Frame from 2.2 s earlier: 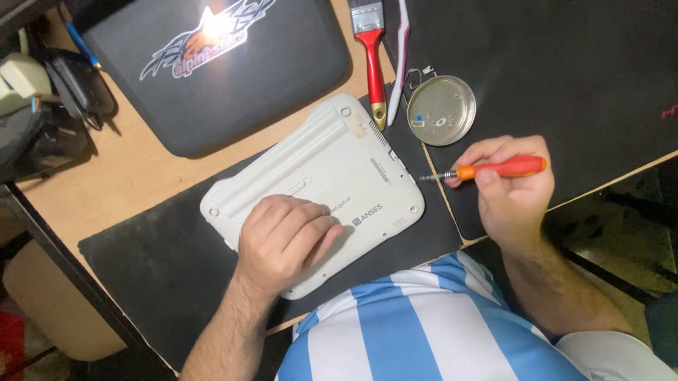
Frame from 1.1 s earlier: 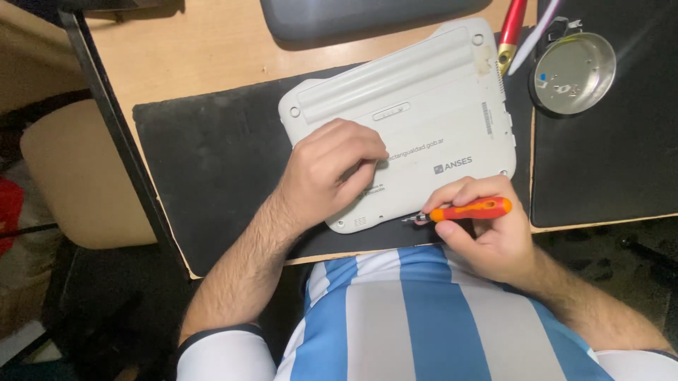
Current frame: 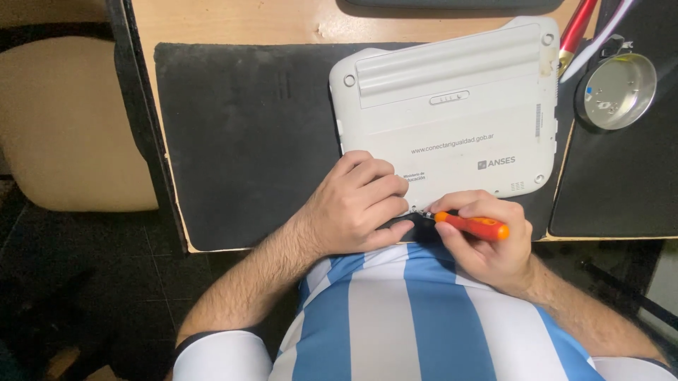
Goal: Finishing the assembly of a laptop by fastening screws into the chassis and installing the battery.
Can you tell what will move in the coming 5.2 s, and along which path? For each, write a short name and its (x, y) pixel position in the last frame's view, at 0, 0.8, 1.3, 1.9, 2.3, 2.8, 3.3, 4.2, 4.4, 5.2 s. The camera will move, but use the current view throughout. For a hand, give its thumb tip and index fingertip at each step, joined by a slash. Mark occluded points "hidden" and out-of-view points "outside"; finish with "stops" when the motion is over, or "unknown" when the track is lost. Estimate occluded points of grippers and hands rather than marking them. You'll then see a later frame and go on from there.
white laptop: (447, 116) (449, 115) (449, 117) (446, 119) (446, 119) (445, 119) (446, 121) (445, 121) (442, 124) (446, 131)
red and orange screwdriver: (468, 225) (477, 230) (477, 231) (455, 229) (447, 227) (454, 220) (457, 223) (453, 221) (430, 214) hidden
left hand: (413, 217)/(400, 209) (421, 212)/(412, 209) (409, 212)/(404, 201) (404, 204)/(399, 204) (402, 202)/(399, 204) (401, 203)/(398, 203) (401, 202)/(397, 204) (401, 202)/(397, 203) (396, 198)/(395, 204) (395, 200)/(395, 205)
right hand: (436, 224)/(460, 210) (441, 231)/(470, 215) (442, 230)/(472, 214) (428, 228)/(450, 215) (423, 225)/(438, 213) (430, 222)/(447, 207) (433, 225)/(445, 213) (432, 222)/(446, 214) (428, 226)/(441, 215) (423, 230)/(456, 244)

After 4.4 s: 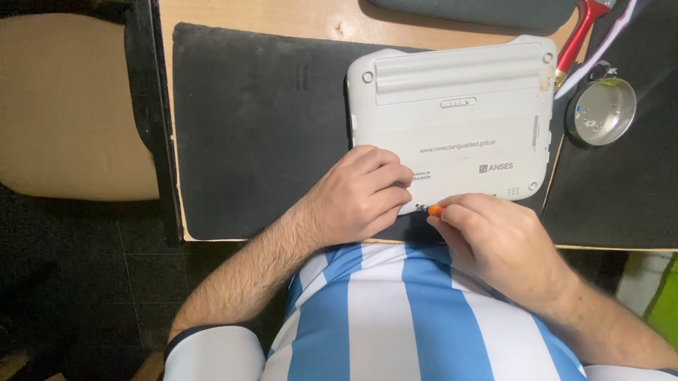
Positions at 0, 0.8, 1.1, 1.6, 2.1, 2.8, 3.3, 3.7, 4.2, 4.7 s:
right hand: (432, 222)/(447, 212) (426, 227)/(457, 242) (409, 236)/(456, 241) (421, 226)/(454, 240) (441, 215)/(443, 233) (453, 210)/(454, 234) (450, 231)/(440, 238) (448, 224)/(440, 236) (451, 222)/(448, 239) (455, 225)/(443, 236)

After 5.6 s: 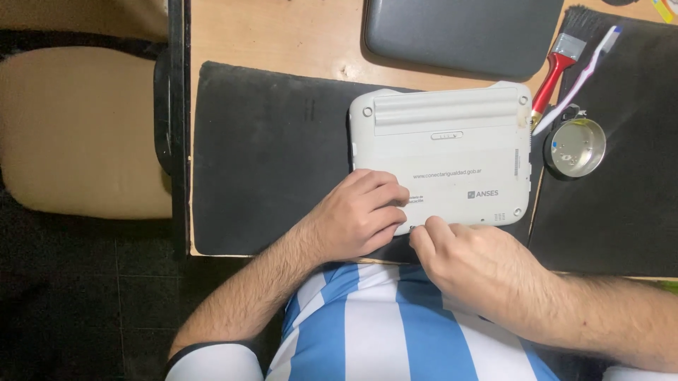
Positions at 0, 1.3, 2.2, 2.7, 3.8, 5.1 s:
red and orange screwdriver: hidden (460, 239) (627, 192) (626, 188) (623, 188) (631, 189)
left hand: (401, 217)/(397, 221) (401, 215)/(399, 220) (475, 197)/(480, 194) (508, 193)/(507, 190) stops
right hand: (459, 246)/(443, 257) (474, 256)/(481, 251) (608, 183)/(627, 184) (609, 179)/(633, 181) (605, 180)/(631, 181) (622, 183)/(651, 183)

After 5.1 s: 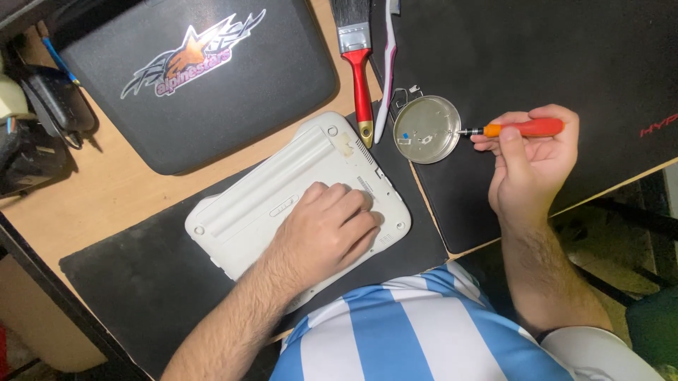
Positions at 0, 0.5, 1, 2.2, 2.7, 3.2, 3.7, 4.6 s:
red and orange screwdriver: (516, 129) (508, 129) (501, 130) (496, 135) (496, 137) (491, 145) (506, 138) (412, 273)
left hand: (376, 219)/(373, 222) (412, 147)/(413, 132) (432, 143)/(426, 140) (419, 145)/(416, 142) (420, 144)/(418, 141) (415, 144)/(416, 138) (402, 152)/(411, 134) (363, 265)/(365, 259)
right hand: (505, 127)/(533, 115) (495, 131)/(523, 113) (489, 132)/(521, 113) (479, 136)/(513, 118) (477, 136)/(512, 120) (467, 141)/(510, 128) (487, 135)/(533, 115) (389, 269)/(400, 249)

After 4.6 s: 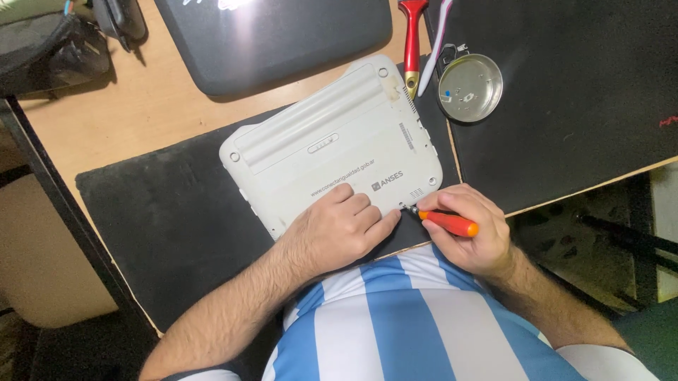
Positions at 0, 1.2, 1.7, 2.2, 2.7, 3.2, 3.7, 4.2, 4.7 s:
red and orange screwdriver: (445, 220) (424, 219) (408, 212) (404, 214) (404, 213) (404, 212) (404, 211) hidden hidden
left hand: (388, 221)/(391, 214) (384, 223)/(390, 214) (380, 221)/(388, 213) (375, 208)/(385, 212) (374, 207)/(384, 213) (373, 207)/(385, 212) (374, 207)/(386, 212) (370, 206)/(386, 213) (378, 206)/(379, 217)
right hand: (420, 218)/(437, 195) (406, 216)/(409, 206) (412, 216)/(432, 204) (400, 230)/(444, 224) (424, 218)/(432, 219) (442, 208)/(441, 222) (429, 217)/(436, 215) (420, 223)/(430, 214) (396, 224)/(432, 213)

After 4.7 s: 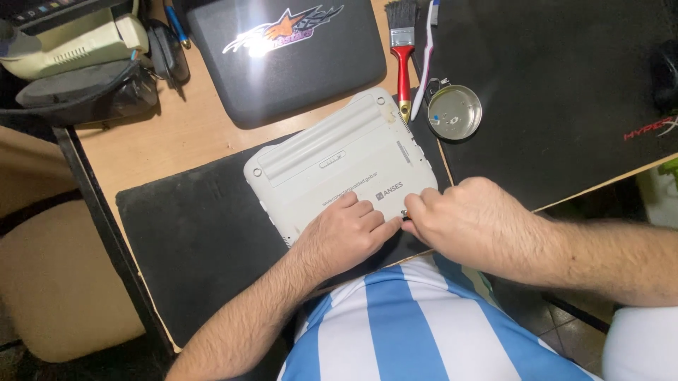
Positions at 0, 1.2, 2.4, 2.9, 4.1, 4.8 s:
white laptop: (342, 180) (343, 180) (356, 182) (344, 186) (207, 232) (189, 213)
left hand: (385, 214)/(387, 223) (386, 231)/(387, 224) (342, 167)/(313, 135) (366, 129)/(320, 142) (176, 257)/(117, 229) (148, 234)/(105, 200)
right hand: (403, 230)/(434, 218) (424, 221)/(420, 217) (444, 177)/(447, 170) (414, 211)/(434, 182) (262, 252)/(259, 187) (240, 241)/(245, 178)

